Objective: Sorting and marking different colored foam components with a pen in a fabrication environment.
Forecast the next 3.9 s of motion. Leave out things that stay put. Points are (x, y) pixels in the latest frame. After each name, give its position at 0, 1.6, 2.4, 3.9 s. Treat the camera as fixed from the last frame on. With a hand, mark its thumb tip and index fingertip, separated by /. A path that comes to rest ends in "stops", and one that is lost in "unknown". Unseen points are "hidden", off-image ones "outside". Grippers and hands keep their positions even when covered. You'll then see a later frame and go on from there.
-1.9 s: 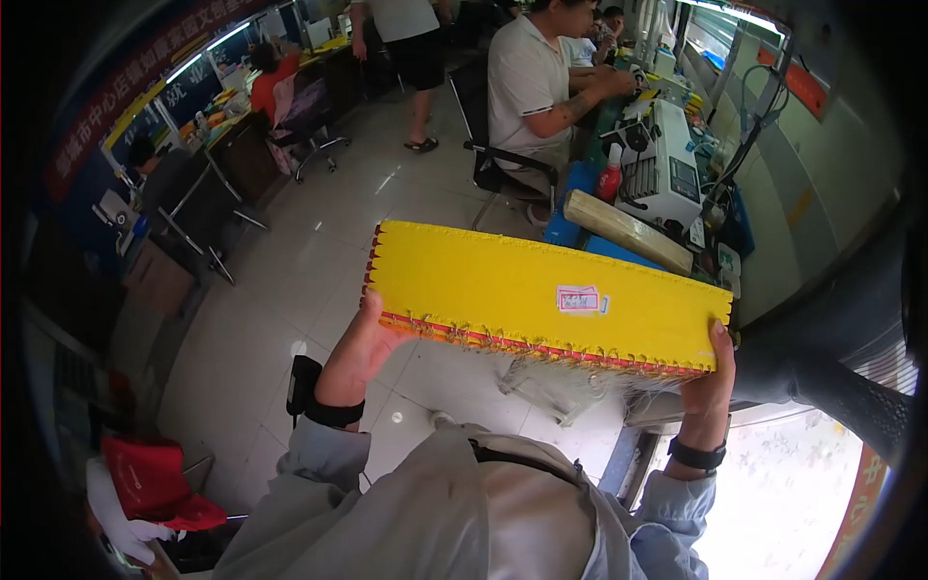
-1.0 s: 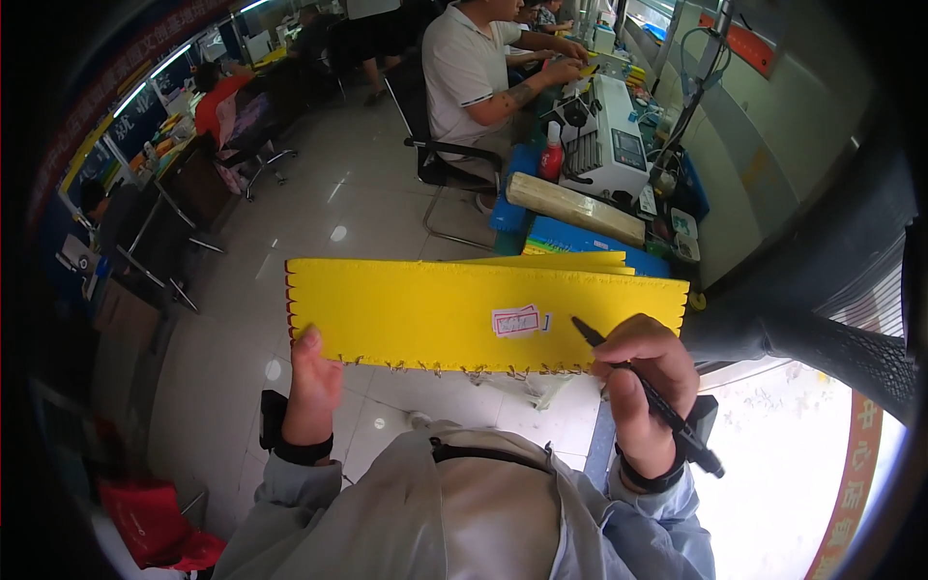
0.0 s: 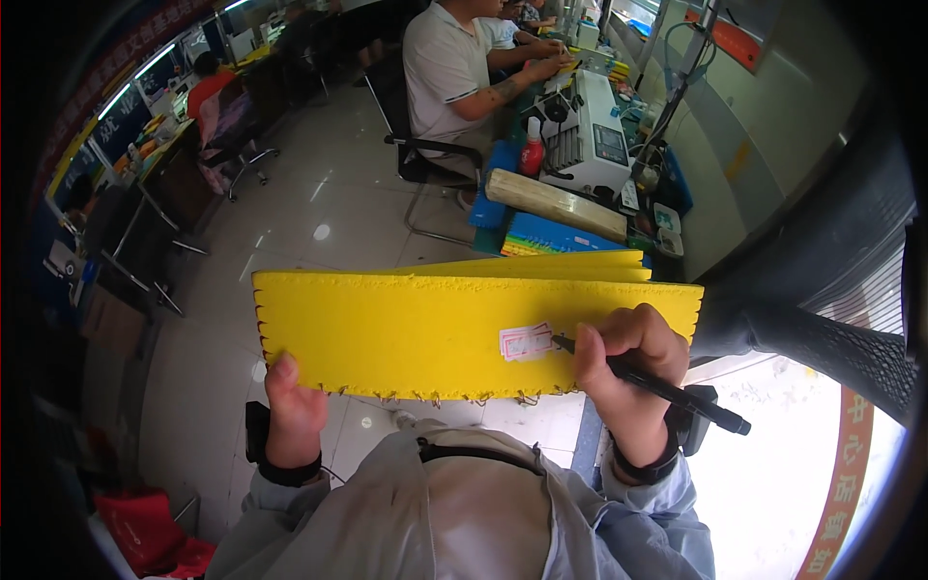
black pen: (652, 383) (672, 361) (735, 361) (652, 426)
yellow-faced stack of foam boards: (476, 336) (474, 328) (496, 306) (478, 411)
red-faced stack of yellow foam boards: (522, 267) (517, 259) (500, 228) (484, 267)
left hand: (275, 364)/(299, 314) (280, 353)/(302, 305) (285, 334)/(303, 288) (296, 375)/(298, 279)
right hand: (570, 336)/(605, 354) (613, 327)/(639, 321) (731, 316)/(741, 285) (599, 444)/(622, 374)

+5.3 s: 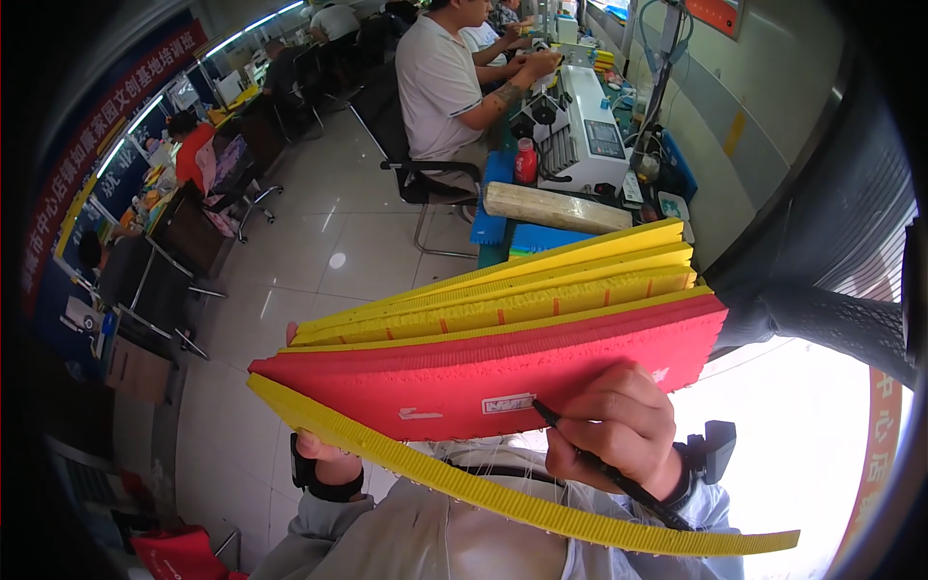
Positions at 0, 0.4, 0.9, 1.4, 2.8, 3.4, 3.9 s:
black pen: (610, 468) (615, 466) (652, 435) (756, 364) (673, 472) (689, 507) (705, 530)
yellow-faced stack of foam boards: (493, 486) (497, 484) (506, 460) (508, 431) (456, 512) (439, 513) (389, 501)
red-faced stack of yellow foam boards: (500, 300) (507, 298) (510, 292) (496, 284) (496, 352) (514, 352) (499, 348)
right hand: (561, 425)/(570, 428) (566, 420)/(577, 420) (594, 432)/(625, 404) (747, 364)/(733, 336) (727, 555)/(629, 509) (707, 579)/(638, 567) outside/(634, 564)

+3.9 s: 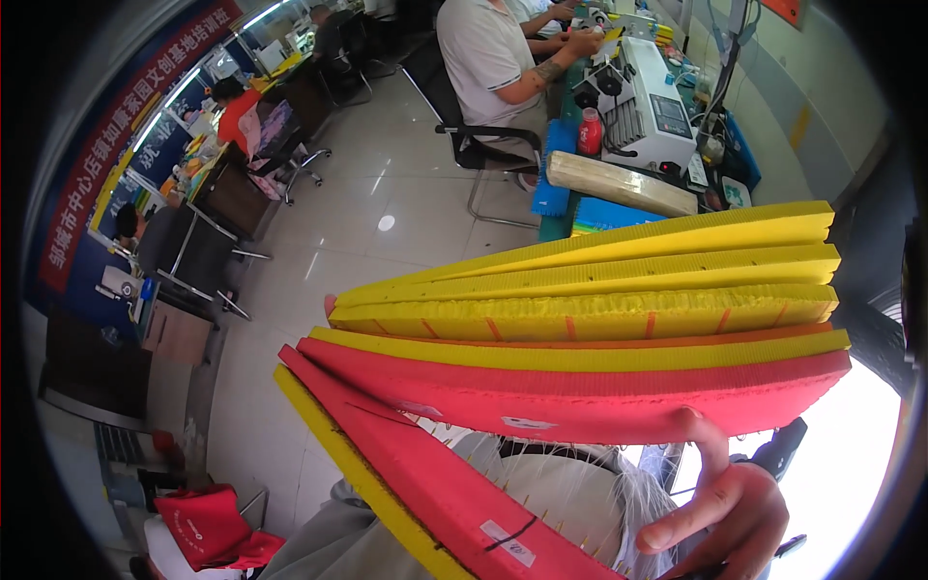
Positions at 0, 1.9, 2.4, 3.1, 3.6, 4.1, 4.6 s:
black pen: (754, 558) (687, 463) (722, 431) (789, 373) (787, 399) (801, 383) (804, 356)
yellow-faced stack of foam boards: (442, 505) (548, 478) (568, 411) (589, 387) (590, 400) (578, 353) (571, 316)
red-faced stack of yellow foam boards: (580, 341) (575, 357) (587, 331) (600, 285) (607, 295) (601, 283) (631, 269)
right hand: outside (623, 504)/(613, 441) (707, 456)/(698, 393) (773, 381)/(775, 331) (771, 404)/(770, 344) (789, 353)/(778, 331) (789, 327)/(768, 313)

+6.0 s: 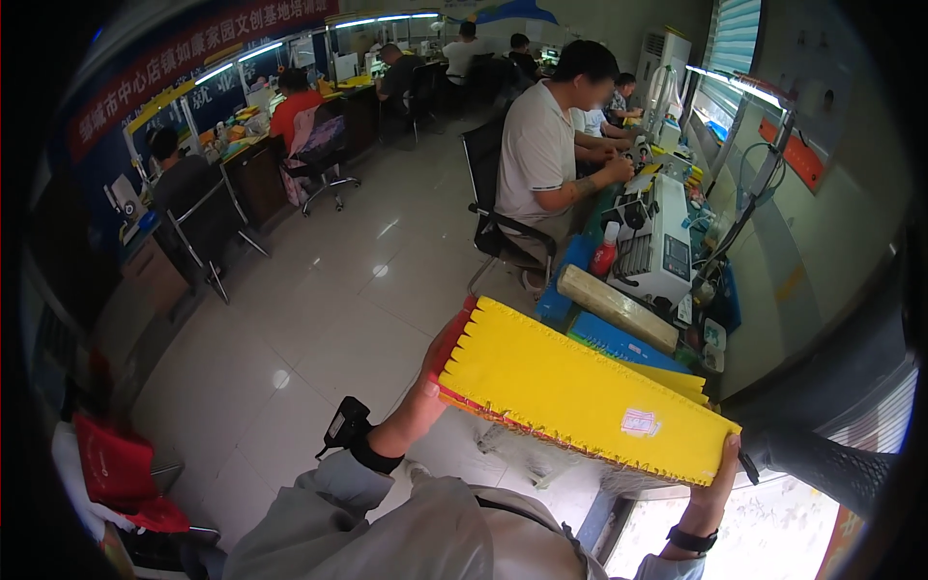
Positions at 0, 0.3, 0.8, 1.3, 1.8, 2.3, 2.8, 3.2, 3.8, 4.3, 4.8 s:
black pen: (745, 464) (748, 459) (737, 458) (730, 460) (734, 459) (765, 491) (781, 521) (779, 508) (763, 450) (789, 498) (764, 477)
yellow-faced stack of foam boards: (587, 399) (597, 399) (586, 403) (580, 403) (583, 427) (629, 493) (677, 490) (680, 462) (721, 425) (699, 433) (676, 404)
red-faced stack of yellow foam boards: (638, 371) (642, 367) (632, 373) (625, 380) (557, 375) (497, 355) (412, 294) (401, 274) (508, 422) (370, 267) (387, 313)
left hand: (436, 374)/(465, 317) (436, 382)/(467, 321) (443, 383)/(470, 340) (454, 384)/(474, 367) (453, 369)/(471, 354) (385, 356)/(395, 337) (277, 317)/(294, 301) (251, 313)/(270, 293) (313, 328)/(344, 304) (226, 308)/(242, 285) (228, 314)/(249, 291)
right hand: (740, 437)/(718, 416) (742, 436)/(727, 424) (727, 434)/(718, 429) (721, 434)/(710, 426) (730, 425)/(724, 408) (769, 460)/(763, 439) (787, 491)/(782, 475) (782, 485)/(775, 474) (764, 424)/(763, 416) (789, 467)/(785, 457) (768, 440)/(765, 433)

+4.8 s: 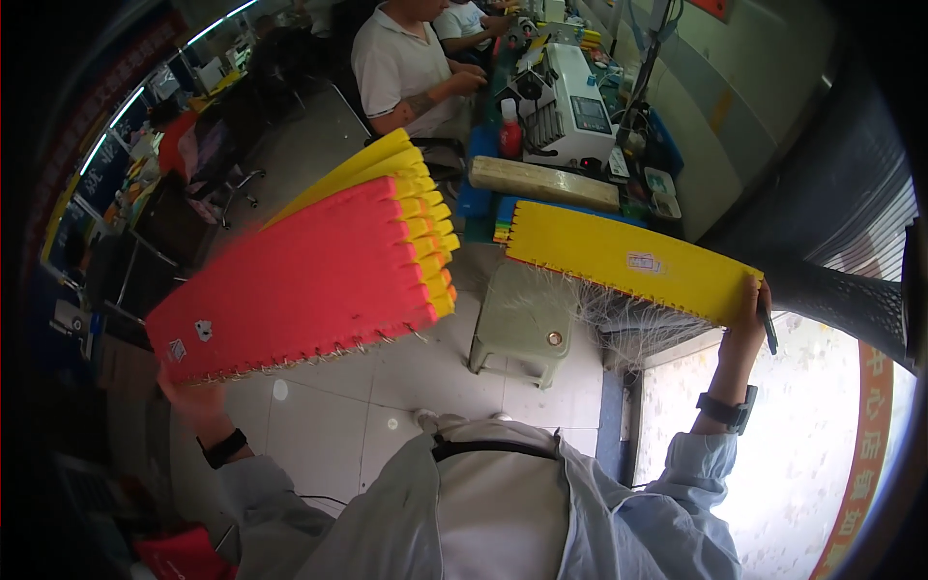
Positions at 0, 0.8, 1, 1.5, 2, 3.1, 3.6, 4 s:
black pen: (766, 322) hidden hidden hidden hidden hidden (800, 431) (593, 402)
yellow-faced stack of foam boards: (635, 262) hidden hidden hidden (511, 286) (526, 264) (528, 223) (538, 217)
red-faced stack of yellow foam boards: (297, 283) (491, 308) (485, 315) (488, 328) (492, 389) (514, 353) (521, 311) (526, 297)
left hand: (162, 363)/(171, 331) (301, 322)/(326, 276) (328, 316)/(354, 276) (345, 323)/(362, 266) (346, 400)/(345, 284) (351, 357)/(356, 275) (373, 330)/(368, 253) (395, 326)/(387, 253)
right hand: (755, 279)/(750, 271) (679, 255)/(658, 246) (671, 260)/(644, 253) (662, 250)/(630, 251) (694, 261)/(659, 258) (717, 257)/(689, 249) (823, 394)/(824, 353) (525, 356)/(549, 346)

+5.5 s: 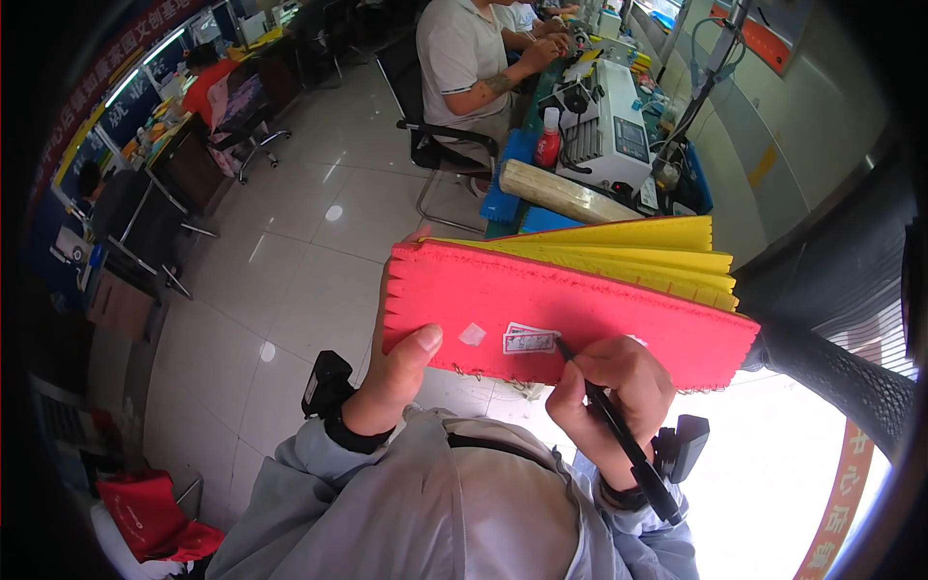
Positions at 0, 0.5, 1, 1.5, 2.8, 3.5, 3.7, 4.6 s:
black pen: (621, 432) (758, 453) (745, 370) (738, 390) (738, 377) (721, 351) (731, 347) (791, 446)
yellow-faced stack of foam boards: (594, 236) (590, 229) (596, 233) (588, 240) (588, 271) (574, 290) (592, 270) (693, 317)
red-faced stack of yellow foam boards: (566, 316) (556, 309) (559, 328) (530, 375) (513, 422) (484, 400) (468, 375) (346, 217)
left hand: (433, 330)/(418, 237) (408, 321)/(407, 248) (343, 314)/(357, 256) (290, 350)/(310, 259) (291, 354)/(318, 269) (301, 343)/(328, 265) (286, 333)/(318, 272) (232, 281)/(239, 255)
right hand: (563, 370)/(585, 368) (795, 387)/(787, 352) (748, 332)/(733, 308) (723, 403)/(726, 312) (738, 362)/(734, 320) (688, 316)/(662, 308) (713, 312)/(692, 306) (797, 406)/(784, 387)

